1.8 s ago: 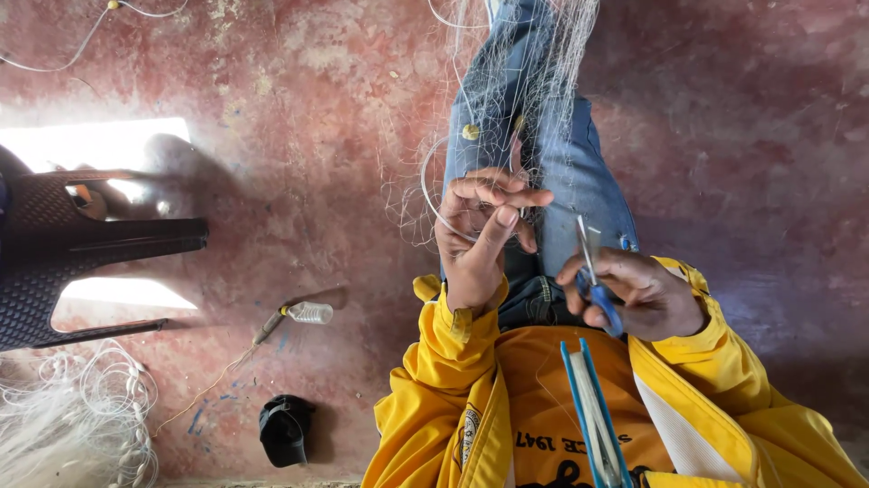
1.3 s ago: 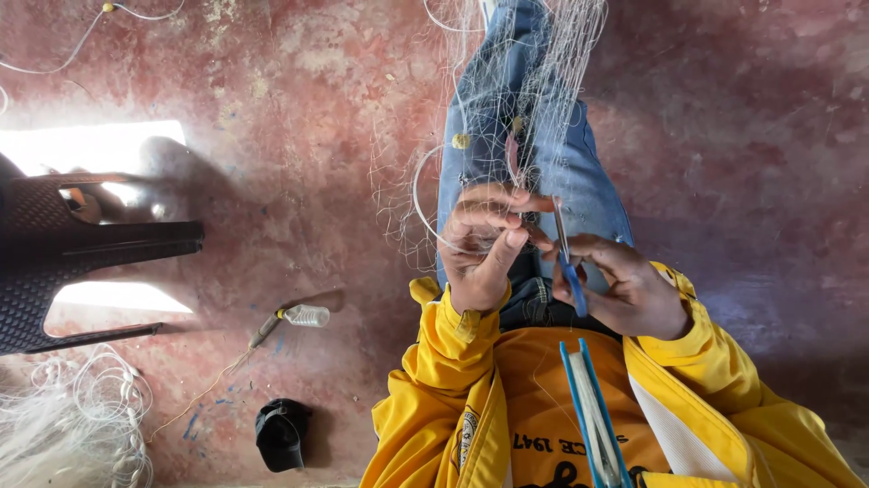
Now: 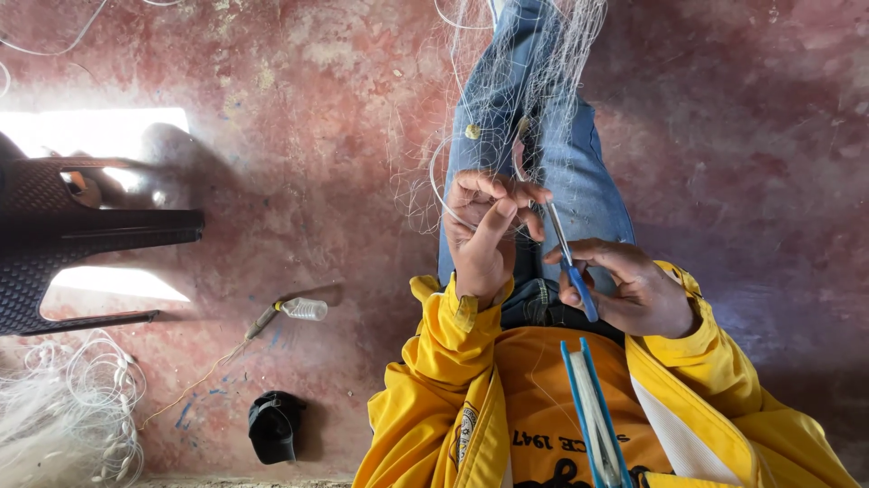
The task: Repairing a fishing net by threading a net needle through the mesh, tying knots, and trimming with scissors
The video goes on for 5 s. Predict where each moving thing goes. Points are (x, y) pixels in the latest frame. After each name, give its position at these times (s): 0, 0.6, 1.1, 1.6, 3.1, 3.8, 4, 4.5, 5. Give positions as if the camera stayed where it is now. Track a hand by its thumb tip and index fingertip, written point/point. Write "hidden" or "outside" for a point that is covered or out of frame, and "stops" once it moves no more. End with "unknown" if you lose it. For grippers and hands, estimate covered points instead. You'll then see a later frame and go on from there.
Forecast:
blue-handled scissors: (570, 267) (575, 274) (571, 279) (572, 276) (637, 252) (610, 242) (620, 237) (639, 158) (662, 189)
white fishing net with yellow floats: (509, 115) (504, 116) (510, 115) (521, 116) (514, 110) (494, 112) (497, 111) (506, 109) (531, 110)
left hand: (510, 202)/(495, 198) (501, 208)/(498, 206) (515, 216)/(509, 213) (534, 222)/(528, 219) (484, 206)/(490, 197) (452, 193)/(464, 181) (462, 193)/(474, 180) (479, 192)/(494, 178) (471, 184)/(481, 180)
right hand: (559, 300)/(546, 257) (577, 314)/(555, 277) (575, 318)/(551, 280) (576, 310)/(550, 276) (635, 314)/(600, 252) (606, 298)/(574, 238) (622, 290)/(587, 230) (689, 194)/(604, 177) (697, 231)/(620, 201)

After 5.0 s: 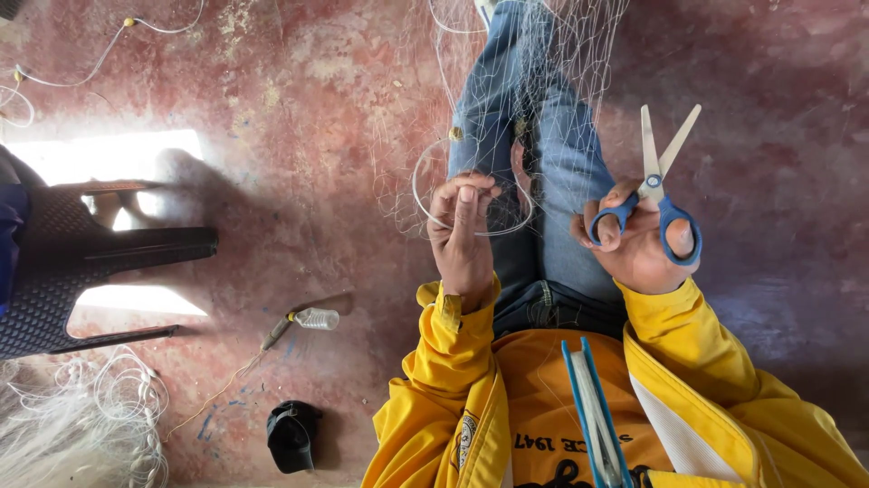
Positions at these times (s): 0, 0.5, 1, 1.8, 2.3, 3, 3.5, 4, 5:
blue-handled scissors: (653, 187) (645, 195) (644, 196) (647, 202) (648, 206) (650, 208) (656, 202) (639, 282) (629, 267)
white fishing net with yellow floats: (519, 115) (519, 117) (515, 121) (505, 121) (510, 120) (517, 118) (490, 118) (413, 122) (405, 131)
left hand: (464, 191)/(474, 186) (458, 202)/(469, 195) (465, 210)/(475, 205) (473, 212)/(483, 208) (471, 208)/(481, 204) (443, 216)/(452, 216) (422, 215)/(431, 213) (338, 213)/(349, 211) (316, 231)/(323, 224)
right hand: (691, 227)/(612, 201) (665, 236)/(629, 206) (665, 236)/(627, 210) (662, 243)/(619, 211) (668, 250)/(614, 216) (665, 250)/(630, 216) (652, 244)/(632, 212) (637, 307)/(633, 258) (618, 277)/(626, 243)

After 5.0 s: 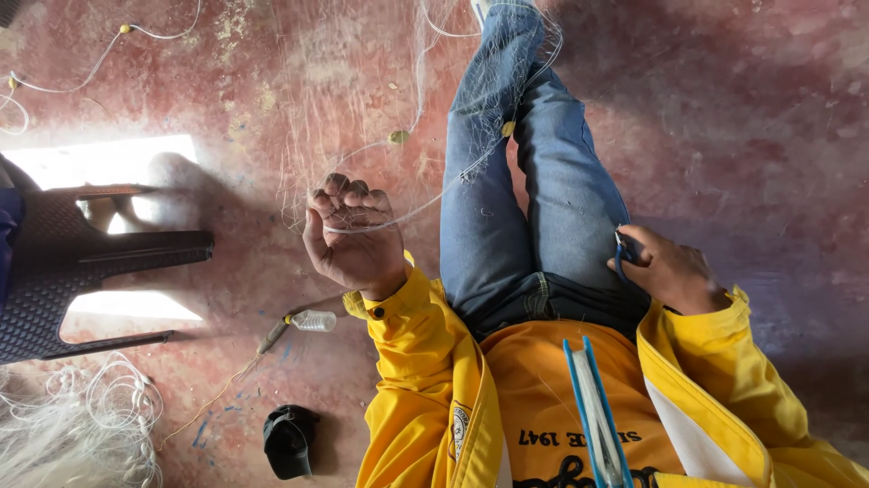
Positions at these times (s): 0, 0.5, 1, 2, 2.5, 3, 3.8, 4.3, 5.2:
white fishing net with yellow floats: (401, 115) (418, 110) (456, 110) (531, 100) (558, 101) (563, 94) (574, 90) (574, 87) (517, 81)
turquoise net needle: (597, 418) (597, 418) (597, 418) (601, 202) (641, 234) (629, 230) (628, 219) (622, 222) (697, 159)
left hand: (314, 216)/(321, 207) (346, 208)/(357, 206) (372, 201)/(380, 201) (491, 189)/(499, 195) (499, 200)/(536, 194) (439, 193)/(452, 192) (489, 175)/(487, 175) (484, 187)/(568, 150) (460, 199)/(461, 206)
right hand: (613, 263)/(620, 230) (610, 264)/(615, 235) (613, 263)/(606, 241) (599, 213)/(575, 210) (632, 242)/(608, 240) (626, 238)/(605, 234) (616, 225)/(597, 220) (613, 222)/(594, 216) (693, 167)/(664, 159)

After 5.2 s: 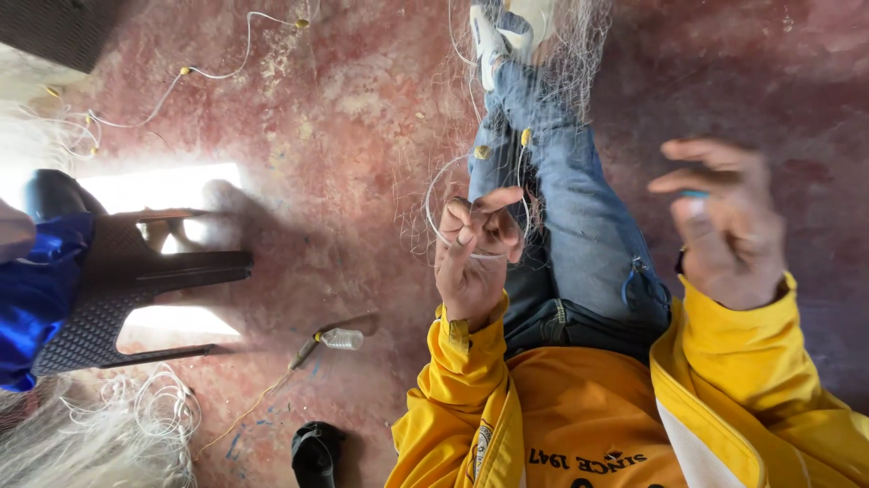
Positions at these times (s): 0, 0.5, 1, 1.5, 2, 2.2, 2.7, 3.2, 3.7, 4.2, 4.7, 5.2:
white fishing net with yellow floats: (523, 122) (526, 128) (531, 135) (572, 126) (539, 128) (533, 129) (529, 127) (522, 133) (513, 139) (524, 128) (535, 123) (537, 120)
turquoise net needle: (695, 194) (574, 218) (574, 223) (584, 217) (798, 194) (769, 191) (718, 191) (671, 229) (595, 254) (602, 242) (588, 225) (590, 220)
left hand: (471, 229)/(472, 235) (487, 239)/(475, 249) (512, 255)/(490, 264) (570, 256)/(537, 274) (520, 227)/(492, 249) (517, 227)/(488, 245) (518, 234)/(488, 250) (504, 227)/(478, 246) (490, 236)/(467, 243) (501, 227)/(482, 216) (515, 228)/(492, 234) (514, 229)/(494, 239)
right hand: (689, 203)/(663, 193) (591, 228)/(570, 208) (576, 230)/(564, 213) (588, 229)/(582, 195) (773, 211)/(758, 195) (738, 216)/(727, 199) (695, 214)/(685, 198) (611, 237)/(609, 224) (544, 247)/(531, 240) (553, 245)/(546, 228) (546, 231)/(540, 215) (538, 224)/(536, 203)

